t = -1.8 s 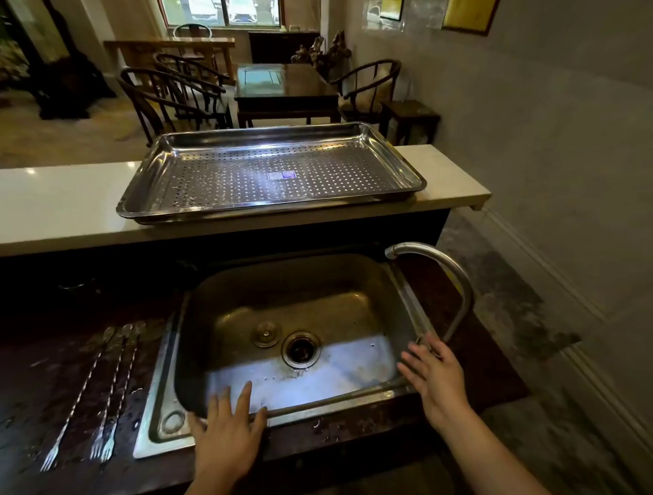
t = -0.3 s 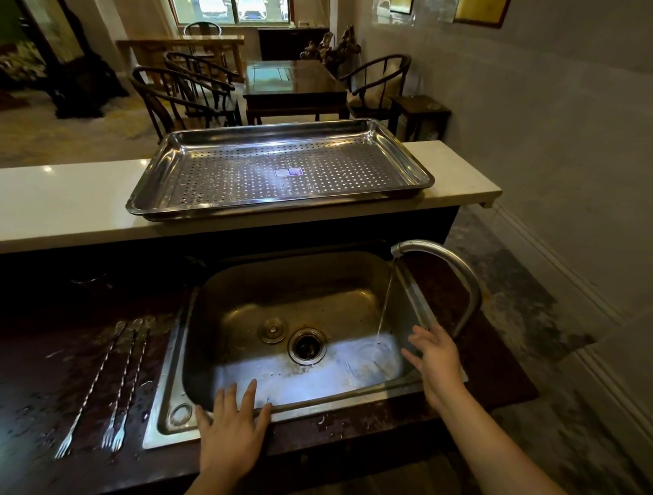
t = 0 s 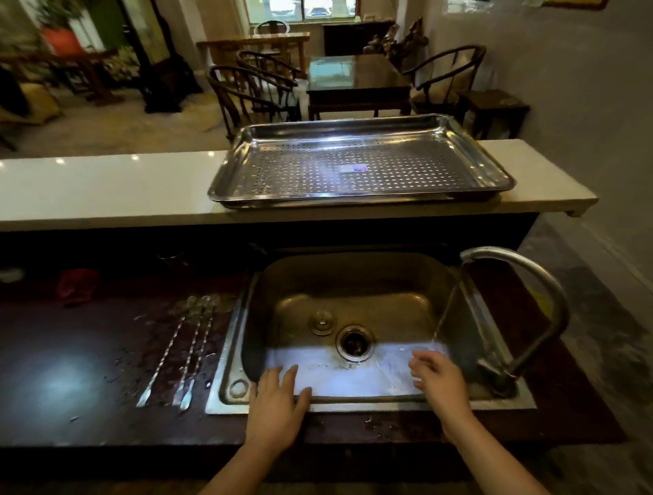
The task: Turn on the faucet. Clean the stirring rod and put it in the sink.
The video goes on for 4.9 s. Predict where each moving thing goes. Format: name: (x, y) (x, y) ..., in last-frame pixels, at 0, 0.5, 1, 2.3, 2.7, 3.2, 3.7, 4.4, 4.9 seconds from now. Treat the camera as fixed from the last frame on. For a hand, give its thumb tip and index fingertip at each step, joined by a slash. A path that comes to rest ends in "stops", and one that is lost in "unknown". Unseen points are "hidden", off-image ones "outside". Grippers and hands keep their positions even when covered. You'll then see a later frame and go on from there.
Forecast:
twisted metal stirring rod: (191, 350) (191, 350) (187, 347) (219, 340) (307, 368) (335, 369) (342, 359) (394, 341) (389, 345)
left hand: (308, 387)/(294, 364) (197, 366)/(196, 365) (179, 360)/(183, 362) (216, 353)/(220, 338) (300, 387)/(310, 370) (324, 394)/(334, 380) (325, 372)/(336, 367) (384, 345)/(393, 346) (380, 350)/(391, 349)
right hand: (412, 362)/(408, 356) (384, 365)/(380, 375) (382, 369)/(380, 373) (383, 375)/(377, 377) (377, 348)/(371, 354) (373, 326)/(367, 331) (390, 324)/(383, 326) (423, 319)/(422, 316) (426, 321)/(429, 317)

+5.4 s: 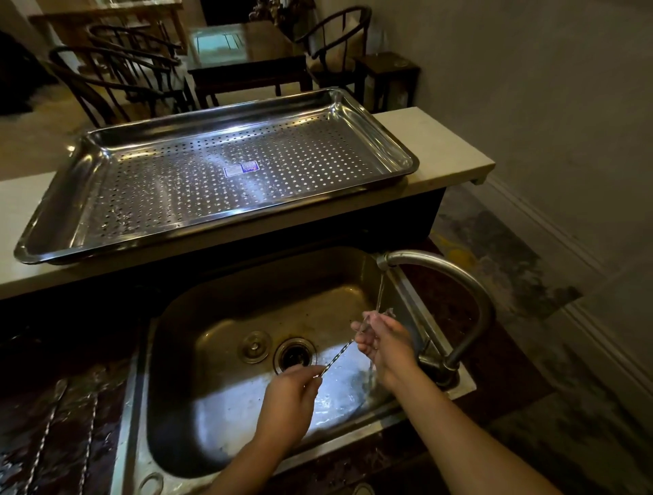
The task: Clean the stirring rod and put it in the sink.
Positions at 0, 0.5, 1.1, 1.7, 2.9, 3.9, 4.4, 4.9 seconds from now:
twisted metal stirring rod: (323, 371) (324, 366) (330, 360) (328, 358) (333, 359) (334, 360) (338, 354) (341, 348)
left hand: (318, 378)/(326, 367) (317, 371)/(327, 366) (330, 362)/(335, 371) (321, 361)/(334, 369) (324, 361)/(335, 370) (325, 361)/(337, 373) (329, 358)/(342, 368) (334, 352)/(346, 362)
right hand: (366, 318)/(362, 316) (356, 321)/(356, 312) (362, 312)/(364, 300) (358, 314)/(360, 303) (369, 305)/(362, 313) (370, 303)/(361, 311) (356, 319)/(359, 309) (357, 308)/(348, 319)

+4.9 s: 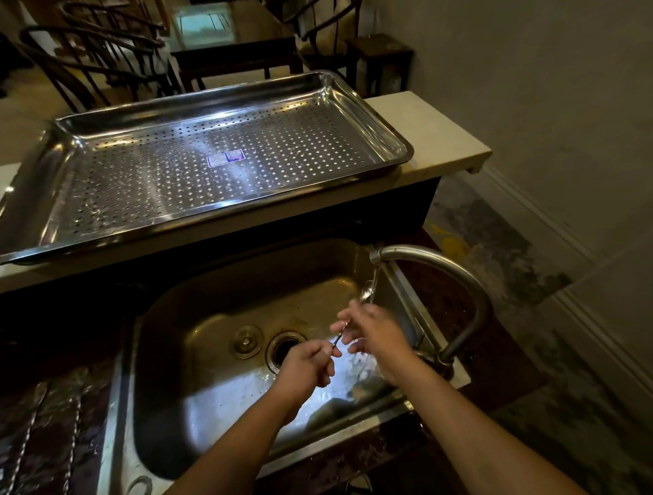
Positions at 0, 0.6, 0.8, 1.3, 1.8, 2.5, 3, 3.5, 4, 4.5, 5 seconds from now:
twisted metal stirring rod: (334, 345) (359, 332) (369, 333) (342, 309) (310, 312) (345, 310) (342, 321) (336, 321) (332, 331) (328, 344) (319, 352)
left hand: (326, 349)/(338, 359) (366, 290)/(371, 273) (356, 285)/(362, 274) (284, 281)/(296, 275) (237, 317)/(247, 305) (300, 355)/(308, 351) (297, 357)/(304, 360) (292, 356)/(295, 350) (338, 327)/(345, 325) (330, 348)/(329, 365) (317, 358)/(317, 365)
right hand: (350, 304)/(341, 315) (362, 304)/(352, 288) (357, 300)/(356, 285) (325, 300)/(338, 315) (357, 283)/(368, 279) (331, 316)/(329, 311) (344, 301)/(338, 306) (357, 292)/(353, 291) (345, 357)/(344, 350) (365, 298)/(360, 301) (380, 288)/(369, 298)

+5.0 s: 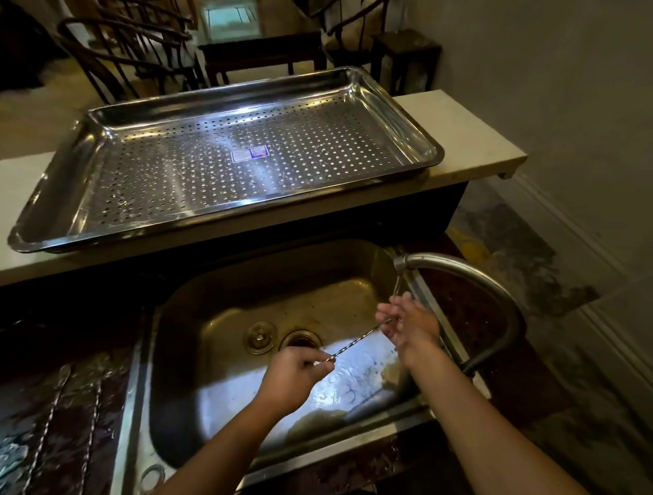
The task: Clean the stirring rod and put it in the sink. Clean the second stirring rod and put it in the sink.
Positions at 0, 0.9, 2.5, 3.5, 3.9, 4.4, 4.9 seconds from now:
twisted metal stirring rod: (335, 355) (210, 385) (218, 382) stops
twisted metal stirring rod: (94, 427) (94, 427) (70, 434) (165, 410) (268, 413) (282, 415) (289, 410)
left hand: (332, 362)/(332, 368) (200, 386)/(206, 385) (79, 449)/(79, 456) (181, 417)/(182, 414) (269, 422)/(275, 416) (279, 425)/(284, 420) (283, 421)/(291, 415)
right hand: (400, 294)/(388, 303) (325, 391)/(334, 400) unknown

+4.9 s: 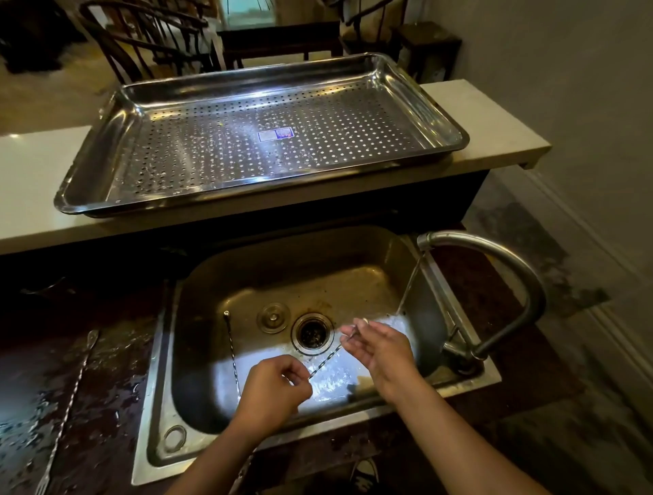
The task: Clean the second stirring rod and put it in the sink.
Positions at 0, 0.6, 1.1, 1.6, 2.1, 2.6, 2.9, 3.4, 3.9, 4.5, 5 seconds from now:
twisted metal stirring rod: (310, 376) (314, 372) (319, 367) (324, 365) (342, 355) (355, 342) (352, 343) (356, 332) (359, 328) (362, 325) (364, 325)
left hand: (302, 389)/(309, 384) (308, 384)/(313, 380) (314, 375)/(320, 373) (313, 375)/(323, 375) (336, 354)/(345, 355) (355, 337)/(362, 342) (347, 340)/(355, 344) (357, 333)/(364, 337) (360, 328)/(365, 331) stops
right hand: (357, 322)/(352, 324) (359, 324)/(360, 323) (366, 326)/(369, 321) (372, 321)/(375, 313) (390, 307)/(387, 307) (387, 303)/(391, 296) (403, 294)/(396, 290) (375, 309)/(373, 301) (399, 288)/(393, 286) (383, 297)/(385, 291) (375, 302)/(370, 300)

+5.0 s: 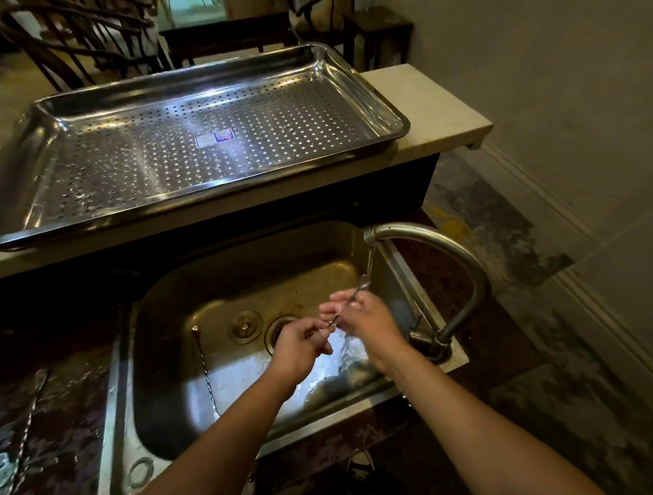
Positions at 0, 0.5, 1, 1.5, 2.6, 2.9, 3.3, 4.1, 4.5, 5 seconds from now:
twisted metal stirring rod: (331, 325) (346, 313) (342, 310) (356, 293) (335, 279) (329, 290) (324, 305) (316, 314) (317, 306) (321, 303)
left hand: (327, 331)/(332, 332) (345, 318)/(350, 321) (340, 316)/(346, 319) (354, 303)/(357, 278) (319, 264)/(322, 269) (276, 288)/(281, 286) (283, 313)/(287, 305) (267, 340)/(279, 331) (264, 339)/(273, 330) (272, 342)/(277, 329)
right hand: (336, 302)/(331, 300) (364, 261)/(350, 265) (352, 272)/(347, 266) (357, 264)/(344, 267) (339, 283)/(327, 278) (357, 292)/(350, 270) (351, 296)/(389, 270) (353, 286)/(345, 285) (360, 274)/(345, 276) (367, 267)/(352, 271)

